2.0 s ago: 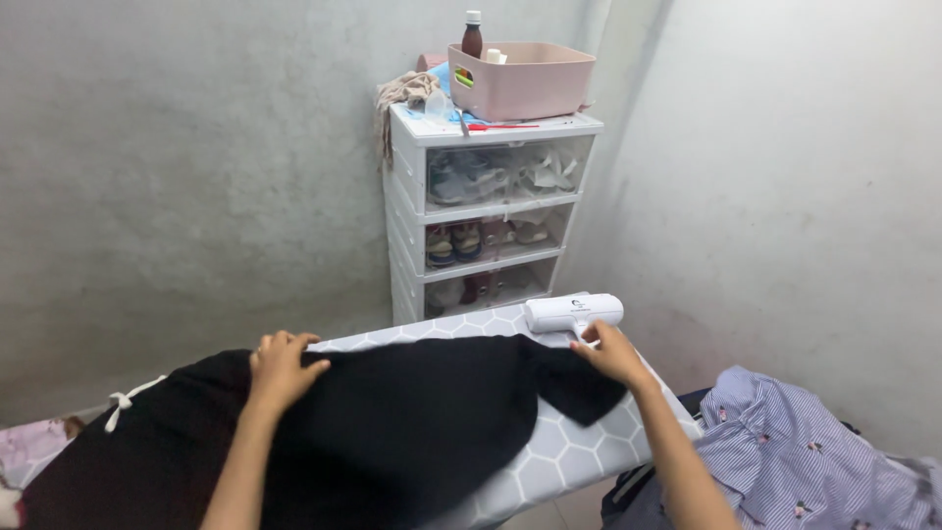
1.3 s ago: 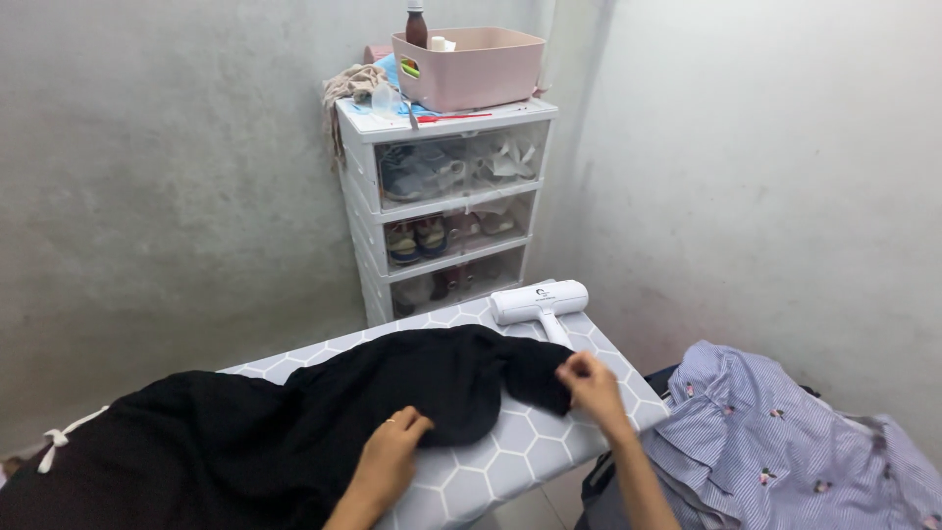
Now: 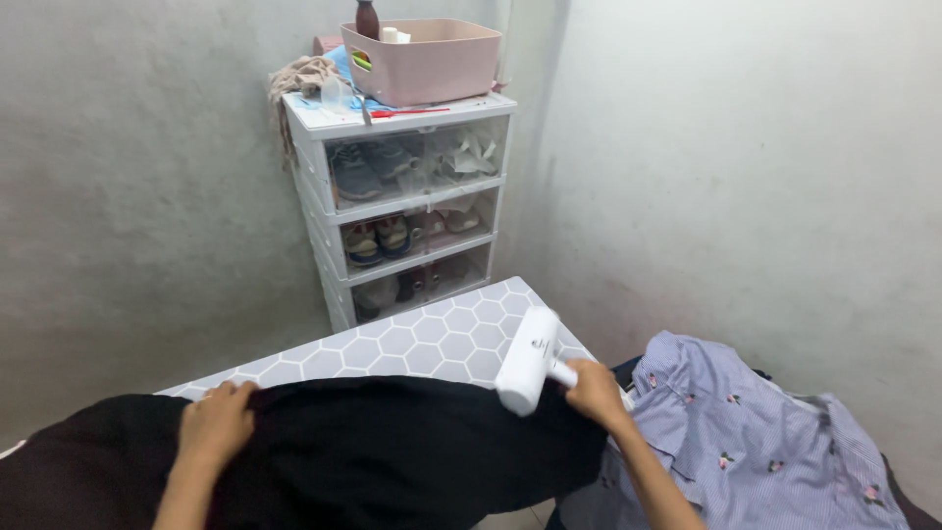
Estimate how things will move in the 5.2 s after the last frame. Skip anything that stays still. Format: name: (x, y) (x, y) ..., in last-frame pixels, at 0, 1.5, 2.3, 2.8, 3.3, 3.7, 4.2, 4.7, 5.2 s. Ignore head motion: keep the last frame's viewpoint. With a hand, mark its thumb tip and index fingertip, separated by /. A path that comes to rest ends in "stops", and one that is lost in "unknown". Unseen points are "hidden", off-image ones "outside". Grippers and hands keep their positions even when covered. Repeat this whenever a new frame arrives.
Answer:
black drawstring pants: (294, 459) (335, 425) (271, 466) (293, 497) (232, 511) outside (210, 501) (263, 512) (263, 512)
white lint roller: (530, 361) (605, 344) (523, 348) (241, 416) (219, 370) (190, 425) (181, 452) (186, 454) (113, 481)
left hand: (247, 414)/(252, 388) (530, 456)/(526, 440) (404, 447)/(388, 418) outside outside outside (38, 503)/outside (117, 485)/(93, 456) outside
right hand: (563, 386)/(562, 366) (613, 381)/(625, 376) (545, 362)/(550, 359) (285, 410)/(285, 404) (250, 388)/(255, 381) (227, 421)/(227, 413) (221, 434)/(214, 425) (234, 431)/(210, 421) (153, 461)/(134, 449)

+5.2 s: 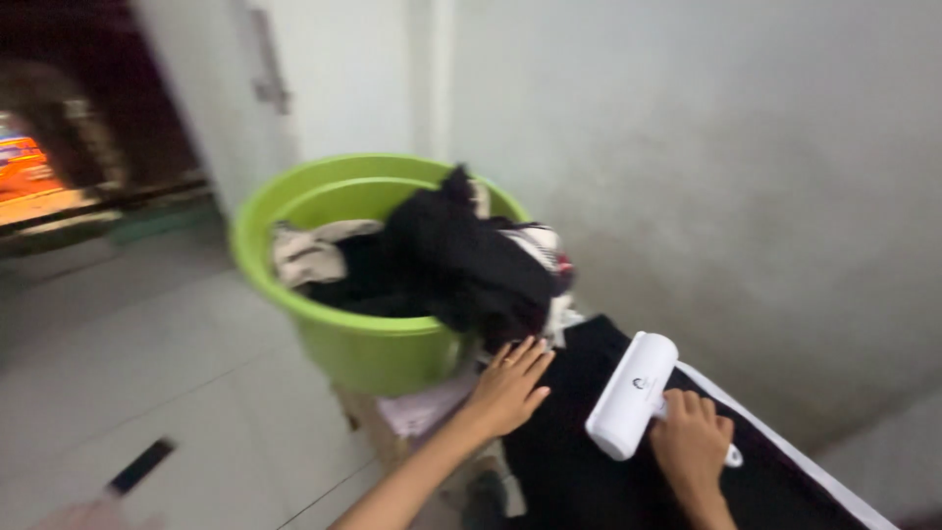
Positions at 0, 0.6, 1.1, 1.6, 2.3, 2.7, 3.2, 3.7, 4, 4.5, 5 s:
white lint roller: (633, 395) (610, 360) (632, 414) (748, 486) outside (679, 496) outside (665, 518) outside outside outside
left hand: (547, 390)/(549, 349) (563, 381)/(577, 357) (568, 372)/(579, 355) (579, 370)/(579, 344) (572, 367)/(579, 345) (599, 413)/(602, 382) (594, 419)/(595, 389) (636, 463)/(644, 430) (625, 450)/(633, 420) (643, 454)/(651, 423) (645, 455)/(655, 425)
right hand: (665, 417)/(668, 398) (638, 382)/(643, 359) (673, 415)/(673, 375) (795, 498)/(805, 461) outside (714, 504)/(702, 450) outside (699, 518)/(681, 462) outside/(752, 518) outside outside

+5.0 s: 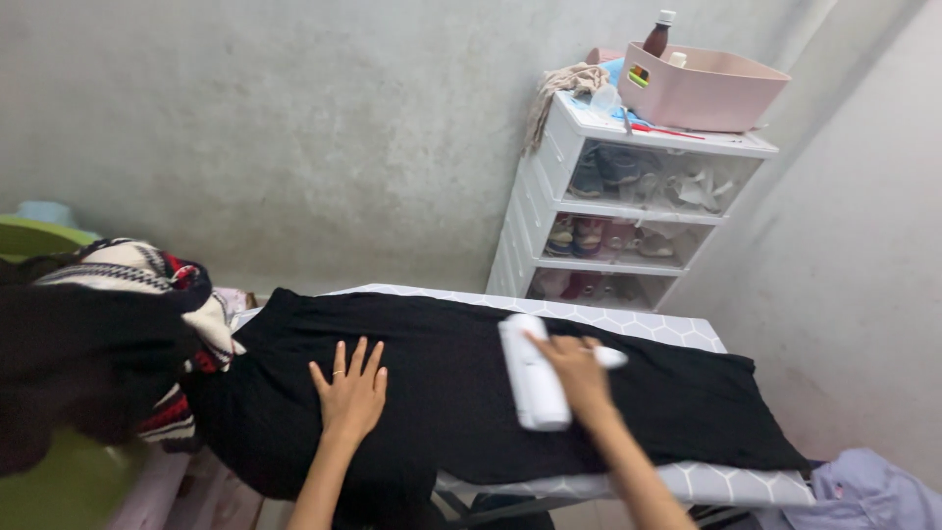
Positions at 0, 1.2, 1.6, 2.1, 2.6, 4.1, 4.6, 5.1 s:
black drawstring pants: (456, 397) (456, 397) (456, 397) (456, 397) (456, 397) (418, 386) (409, 378) (393, 389)
white lint roller: (536, 372) (631, 365) (450, 376) (661, 399) (512, 410) (578, 403) (583, 390) (587, 379)
left hand: (383, 373)/(377, 344) (404, 355)/(395, 328) (403, 352)/(394, 325) (415, 360)/(405, 333) (453, 391)/(444, 360) (391, 382)/(384, 362) (425, 425)/(417, 421) (454, 362)/(451, 336)
right hand: (556, 361)/(528, 332) (653, 358)/(635, 325) (471, 358)/(438, 334) (686, 393)/(667, 358) (529, 392)/(500, 363) (590, 396)/(582, 357) (604, 383)/(586, 345) (609, 369)/(585, 338)

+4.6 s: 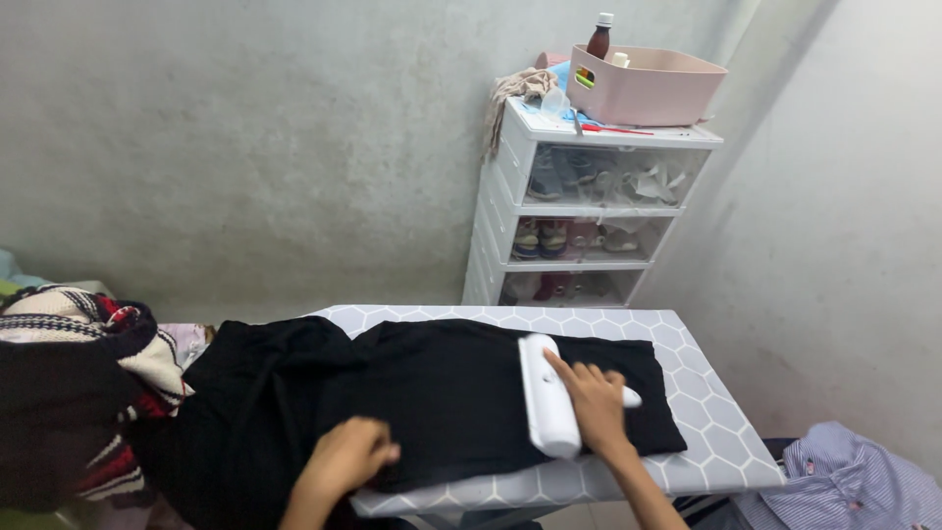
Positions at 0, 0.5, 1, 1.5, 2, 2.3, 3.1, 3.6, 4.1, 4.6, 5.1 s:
black drawstring pants: (375, 397) (364, 413) stops
white lint roller: (549, 395) (555, 382) (522, 374) (631, 385) (504, 395) (544, 408) (477, 413) (696, 422) (492, 382) (684, 391) (528, 405)
left hand: (393, 445)/(385, 442) (421, 377)/(416, 351) (425, 376)/(419, 347) (413, 373)/(410, 345) (451, 398)/(444, 366) (441, 399)/(435, 370) (441, 401)/(433, 370) (440, 401)/(430, 369) (458, 386)/(454, 358) (456, 386)/(449, 357) (450, 385)/(443, 356)
right hand: (569, 386)/(548, 349) (576, 370)/(550, 341) (541, 358)/(520, 335) (652, 375)/(630, 341) (522, 380)/(502, 352) (566, 394)/(540, 364) (494, 399)/(470, 366) (721, 415)/(706, 377) (513, 367)/(487, 337) (712, 387)/(697, 352) (549, 391)/(526, 361)

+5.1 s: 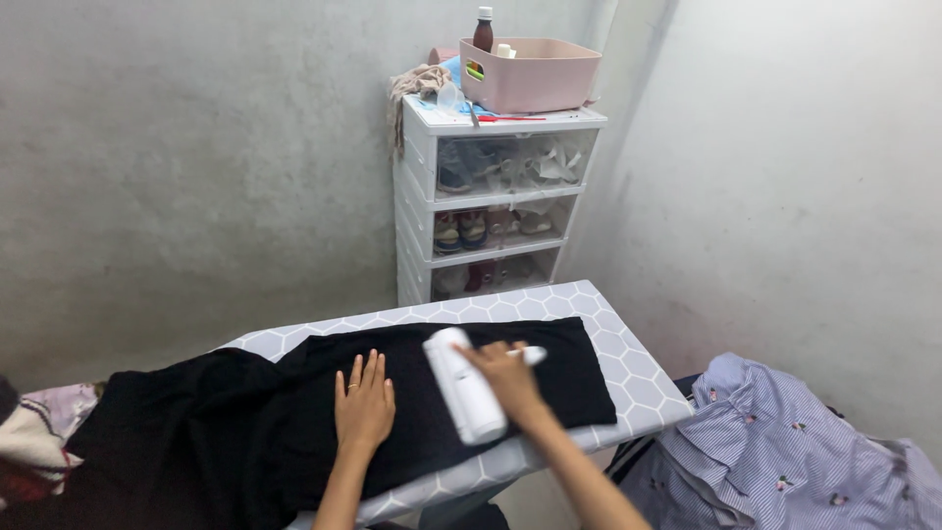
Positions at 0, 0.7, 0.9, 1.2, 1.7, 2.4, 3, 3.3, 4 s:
white lint roller: (465, 384) (458, 381) (447, 395) (593, 380) (384, 405) (524, 354) (495, 369) (596, 353) (454, 362)
left hand: (388, 381)/(377, 354) (393, 389)/(381, 361) (390, 393)/(379, 364) (392, 393)/(380, 365) (337, 402)/(326, 374) (331, 405)/(318, 378) (326, 405)/(312, 379) (324, 406)/(312, 381) (413, 393)/(411, 391)
right hand: (483, 368)/(456, 343) (478, 365)/(456, 340) (470, 378)/(443, 350) (617, 374)/(597, 339) (406, 381)/(376, 359) (548, 338)/(529, 312) (515, 354)/(492, 328) (622, 343)/(603, 316) (474, 350)/(458, 318)

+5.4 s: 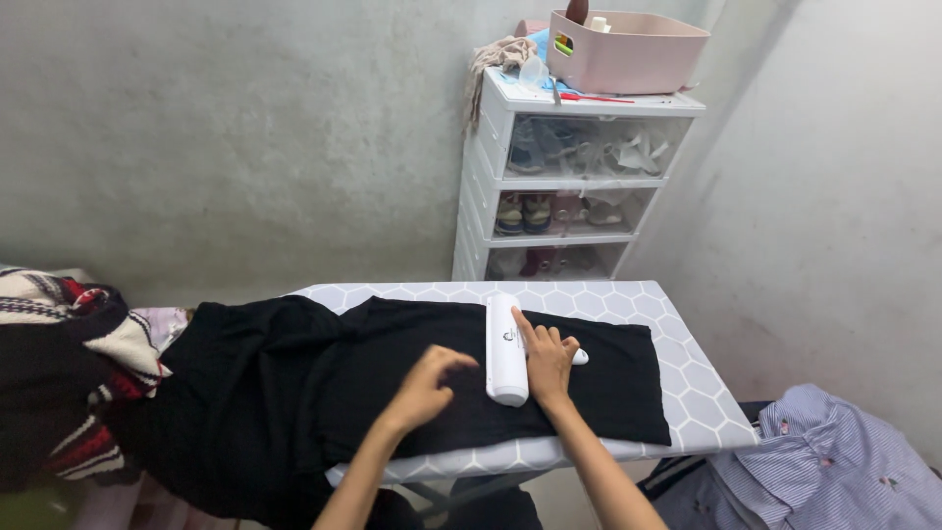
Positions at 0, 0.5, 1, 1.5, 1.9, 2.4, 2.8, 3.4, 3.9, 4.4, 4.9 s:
white lint roller: (506, 349) (433, 376) (673, 363) (564, 358) (627, 346) (655, 378) (563, 370) (713, 408) (513, 373) (678, 353) (541, 346)
left hand: (447, 392)/(470, 366) (392, 358)/(384, 332) (394, 363)/(383, 335) (475, 355)/(469, 328) (473, 357)/(467, 329) (473, 359)/(468, 332) (473, 359)/(466, 332) (472, 359)/(466, 331) (470, 359)/(464, 332) (479, 361)/(469, 332) (537, 432)/(468, 367)
right hand: (529, 343)/(517, 308) (457, 359)/(428, 331) (703, 355)/(682, 324) (586, 346)/(569, 315) (656, 340)/(644, 307) (675, 369)/(665, 335) (584, 349)/(581, 337) (734, 402)/(723, 365) (536, 361)/(515, 331) (683, 380)/(709, 331) (535, 369)/(544, 329)

